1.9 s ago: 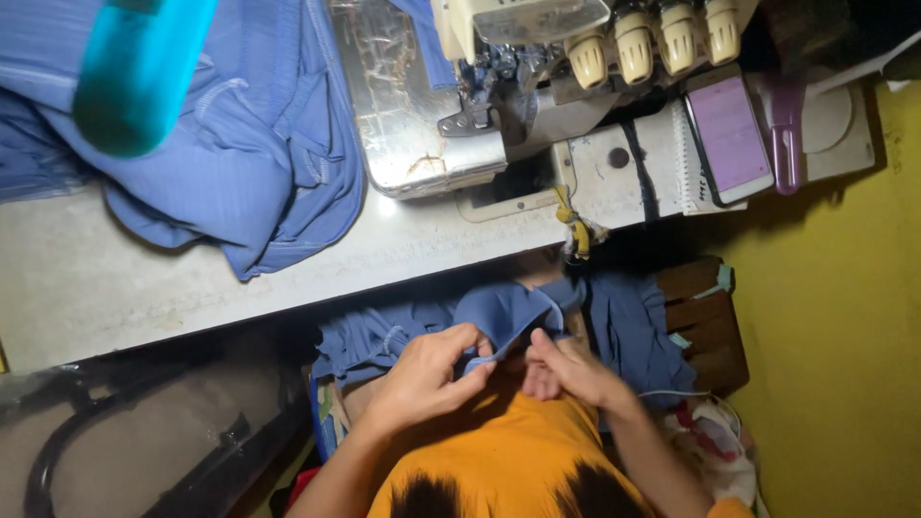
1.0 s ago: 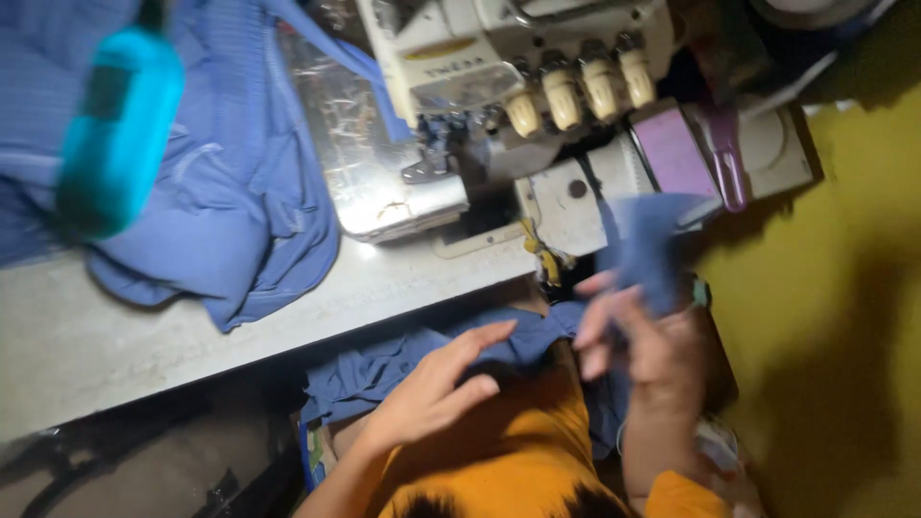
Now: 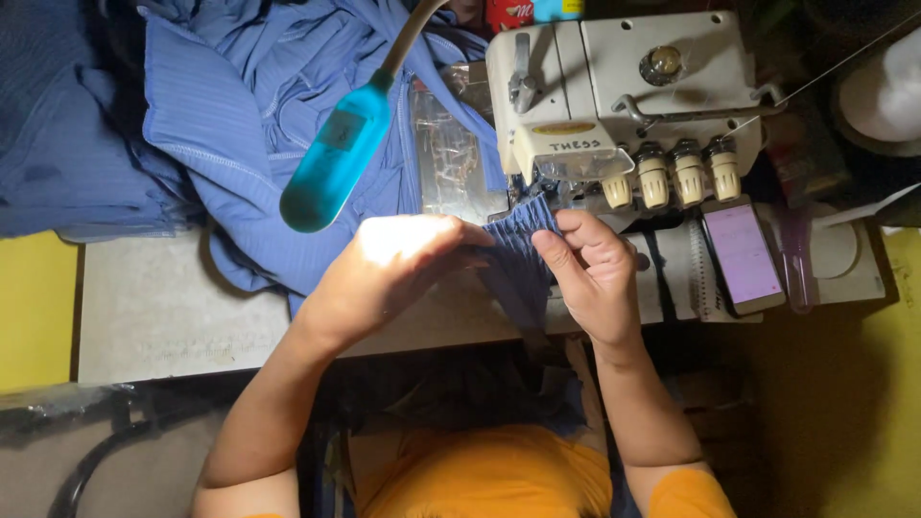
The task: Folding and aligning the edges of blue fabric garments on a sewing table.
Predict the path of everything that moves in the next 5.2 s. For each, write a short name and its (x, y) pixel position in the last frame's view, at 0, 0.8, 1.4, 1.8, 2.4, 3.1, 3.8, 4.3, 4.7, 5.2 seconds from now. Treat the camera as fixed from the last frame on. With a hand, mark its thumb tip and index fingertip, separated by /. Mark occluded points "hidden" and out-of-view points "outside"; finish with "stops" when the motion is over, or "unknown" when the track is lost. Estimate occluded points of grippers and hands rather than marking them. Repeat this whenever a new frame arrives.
blue fabric piece with long strap: (518, 256) (508, 278) (496, 267) (503, 269) (509, 310) (513, 350) (524, 306) (515, 262) (509, 225) (516, 257)
left hand: (475, 253)/(486, 246) (522, 249)/(504, 230) (501, 207)/(495, 196) (481, 148)/(468, 143) (486, 204)/(490, 212) (515, 280)/(524, 236) (511, 249)/(505, 213) (487, 154)/(478, 129) (471, 88)/(461, 66) (430, 190)/(424, 188)
right hand: (535, 234)/(535, 245) (534, 267)/(520, 245) (520, 307)/(508, 303) (533, 362)/(551, 380) (526, 414)/(524, 405) (503, 451)/(531, 451) (512, 433)/(528, 438) (509, 345)/(530, 366) (510, 290)/(521, 311) (502, 319)/(517, 328)

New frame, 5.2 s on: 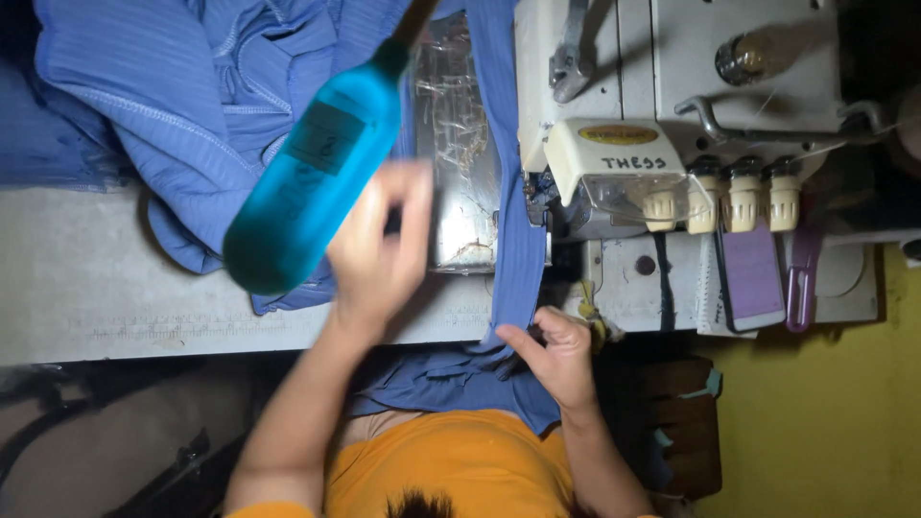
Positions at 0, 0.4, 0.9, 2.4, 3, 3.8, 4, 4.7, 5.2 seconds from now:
blue fabric piece with long strap: (518, 259) (518, 294) (518, 294) (526, 313) (506, 269) (458, 211) (455, 225) stops
large blue ribbed garment: (194, 137) (194, 137) (194, 137) (194, 137) (194, 137) (221, 170) (202, 172) (194, 175) (194, 175)
left hand: (428, 183)/(422, 181) (504, 362)/(492, 361) (499, 349)/(515, 346) (464, 363)/(493, 329) (449, 246)/(475, 232) (376, 100)/(341, 131) (387, 149)/(370, 151) (494, 331)/(474, 306) (472, 331)/(462, 338)
right hand: (496, 328)/(511, 339) (527, 354)/(532, 333) (524, 359)/(536, 354) (563, 388)/(567, 376) (550, 299)/(548, 283) (510, 301)/(498, 289) (489, 299)/(472, 275) (526, 324)/(495, 296) (523, 312)/(489, 290)

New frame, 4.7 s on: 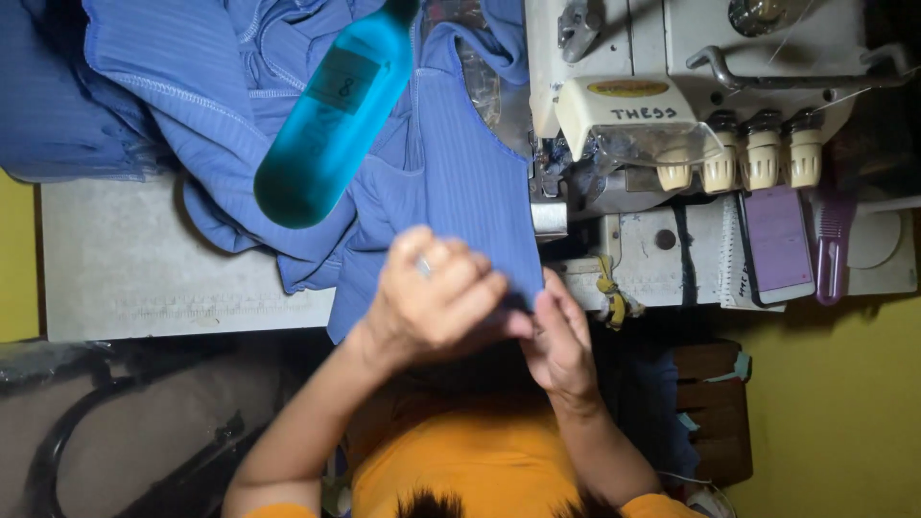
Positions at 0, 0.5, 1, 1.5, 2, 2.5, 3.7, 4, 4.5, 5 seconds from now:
blue fabric piece with long strap: (478, 201) (478, 197) (483, 202) (475, 183) stops
large blue ribbed garment: (237, 144) (237, 144) (261, 149) (271, 152) stops
blue fabric piece with long strap: hidden hidden hidden hidden hidden (647, 442) (402, 317) (426, 324) (444, 338) (409, 322)
left hand: (513, 292)/(494, 271) (493, 294)/(483, 303) unknown
right hand: (546, 295)/(514, 269) (543, 283)/(508, 264) (498, 290)/(509, 261) (662, 378)/(661, 374) (615, 368)/(622, 370) (659, 447)/(660, 444) (597, 359)/(601, 343) (661, 332)/(658, 348) (614, 303)/(603, 296) (766, 398)/(759, 388)

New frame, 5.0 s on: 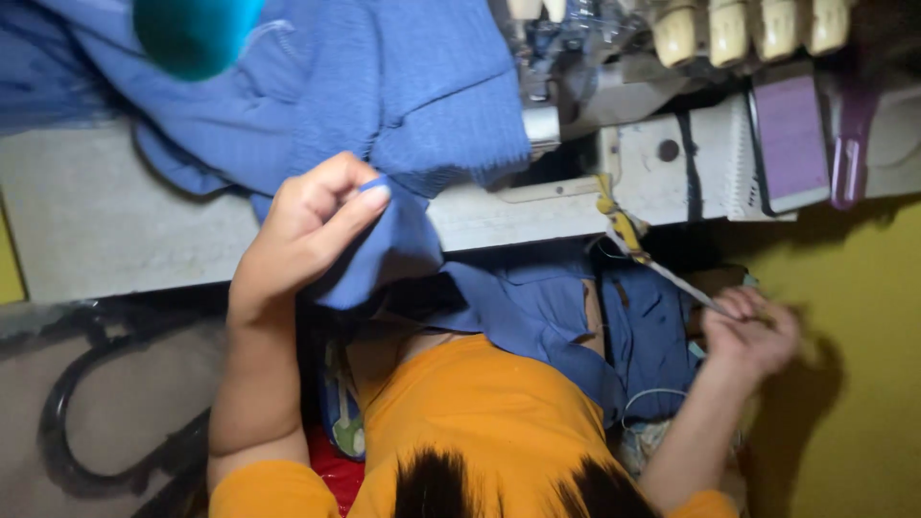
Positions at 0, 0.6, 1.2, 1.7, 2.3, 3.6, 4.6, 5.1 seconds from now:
blue fabric piece with long strap: (446, 101) (446, 101) (446, 101) (446, 101) (446, 101) (446, 101) (483, 70) (478, 130)
blue fabric piece with long strap: (389, 245) (377, 226) (402, 184) (478, 258) (347, 198) (471, 147) (479, 122) (487, 138)
green thread snips: hidden (508, 270) (743, 146) (712, 157) stops
left hand: (382, 191)/(378, 205) (383, 170)/(395, 165) (349, 159)/(365, 166) (425, 222)/(440, 239) (26, 214)/(35, 221) (446, 157)/(481, 139) (438, 75)/(457, 61) outside
right hand: (773, 310)/(767, 302) (483, 279)/(506, 267) (707, 158)/(746, 125) (547, 250)/(502, 238) (597, 132)/(611, 129) (517, 137)/(493, 135) (516, 73)/(497, 54) (539, 121)/(505, 69)

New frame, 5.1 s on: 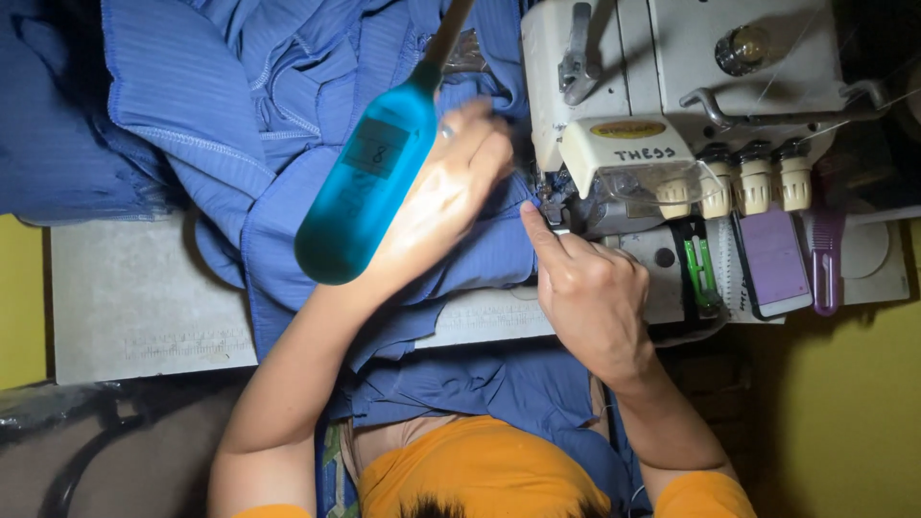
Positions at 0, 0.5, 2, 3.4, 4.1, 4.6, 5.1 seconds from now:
blue fabric piece with long strap: (497, 245) (461, 183) (497, 214) (499, 212) (506, 224) (505, 239) (510, 222)
blue fabric piece with long strap: (511, 266) (531, 244) (559, 284) (552, 295) (562, 294) (562, 304) (563, 286)
left hand: (498, 162)/(498, 158) (528, 241)/(523, 243) (516, 341)/(528, 329) (536, 306)/(522, 280) (536, 319)/(539, 318) (553, 347)/(551, 347) (533, 337)/(543, 316)
right hand: (553, 247)/(526, 207) (560, 242)/(536, 207) (539, 332)/(539, 306) (548, 322)/(526, 313) (545, 337)/(534, 328) (560, 335)/(544, 334) (551, 332)/(526, 333)

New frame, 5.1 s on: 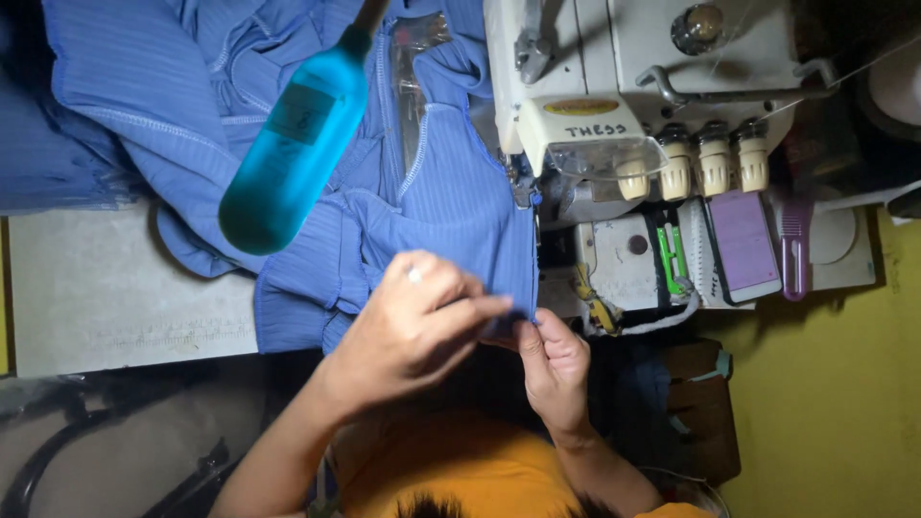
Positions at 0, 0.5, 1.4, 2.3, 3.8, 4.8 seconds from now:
blue fabric piece with long strap: (468, 209) (468, 182) (446, 155) (432, 114) hidden hidden
blue fabric piece with long strap: (525, 273) (524, 288) (518, 232) (488, 195) (415, 228) (459, 271)
left hand: (489, 323)/(501, 303) (505, 261)/(499, 252) (514, 259)/(523, 235) (476, 219)/(501, 188) (523, 268)/(526, 203) (427, 399)/(430, 389)
right hand: (517, 320)/(493, 322) (523, 318)/(503, 332) (527, 231)/(511, 262) (536, 241)/(529, 296) (511, 322)/(509, 324) (465, 407)/(470, 408)

